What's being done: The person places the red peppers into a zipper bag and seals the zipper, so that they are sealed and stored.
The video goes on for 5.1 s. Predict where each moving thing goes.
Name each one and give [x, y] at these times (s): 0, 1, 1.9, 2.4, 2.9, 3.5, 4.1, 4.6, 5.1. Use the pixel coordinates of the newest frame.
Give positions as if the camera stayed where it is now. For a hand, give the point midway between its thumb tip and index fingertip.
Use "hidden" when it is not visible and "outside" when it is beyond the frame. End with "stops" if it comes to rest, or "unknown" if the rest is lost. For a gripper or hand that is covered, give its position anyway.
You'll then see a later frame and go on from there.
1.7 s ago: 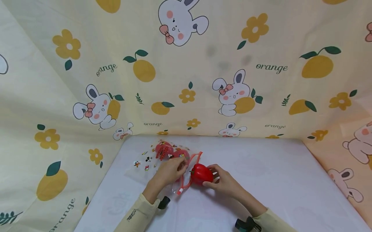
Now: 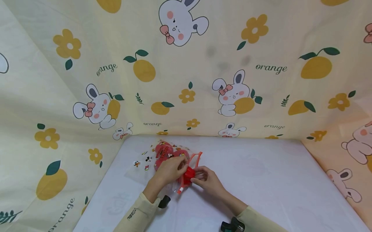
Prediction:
red bell pepper: [187, 174] [180, 172] [177, 172] stops
left hand: [191, 167] [191, 166] [191, 167] [191, 168] [186, 174] [182, 186] [182, 193] stops
right hand: [196, 175] [190, 173] [189, 172] [193, 178] [193, 184] [190, 192] [186, 197] [183, 195] [183, 194]

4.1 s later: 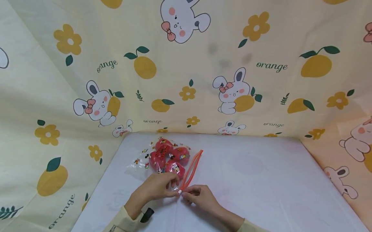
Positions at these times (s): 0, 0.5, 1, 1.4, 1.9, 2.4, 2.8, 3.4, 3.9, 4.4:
red bell pepper: [175, 170] [175, 170] [175, 169] [176, 167] [179, 165] [180, 163] stops
left hand: [182, 190] [182, 189] [181, 189] [182, 189] [185, 186] [186, 182] [186, 181] [186, 182] [186, 184] [184, 186]
right hand: [186, 194] [183, 192] [183, 191] [184, 187] [187, 183] [189, 181] [190, 177] [190, 177] [194, 173] [199, 166]

